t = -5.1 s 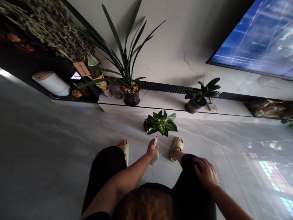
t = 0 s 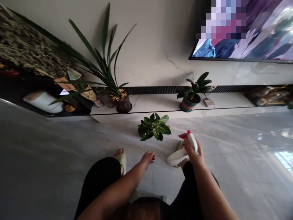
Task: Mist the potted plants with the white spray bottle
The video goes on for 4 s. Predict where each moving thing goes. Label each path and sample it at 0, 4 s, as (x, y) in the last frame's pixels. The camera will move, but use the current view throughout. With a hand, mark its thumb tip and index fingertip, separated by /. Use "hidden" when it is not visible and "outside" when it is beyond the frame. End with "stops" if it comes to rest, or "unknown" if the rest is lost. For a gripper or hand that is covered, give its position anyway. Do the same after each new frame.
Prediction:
left hand: (156, 151)/(154, 154) (92, 177)/(96, 169)

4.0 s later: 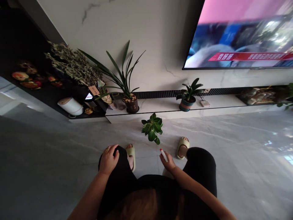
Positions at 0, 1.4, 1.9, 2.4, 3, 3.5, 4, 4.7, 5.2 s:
white spray bottle with red nozzle: hidden (171, 168) (172, 166) (172, 164) (173, 161) (173, 157) (174, 154) (174, 150) (170, 146)

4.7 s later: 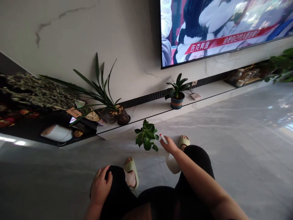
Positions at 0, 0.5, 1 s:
white spray bottle with red nozzle: (171, 158) (166, 154) hidden

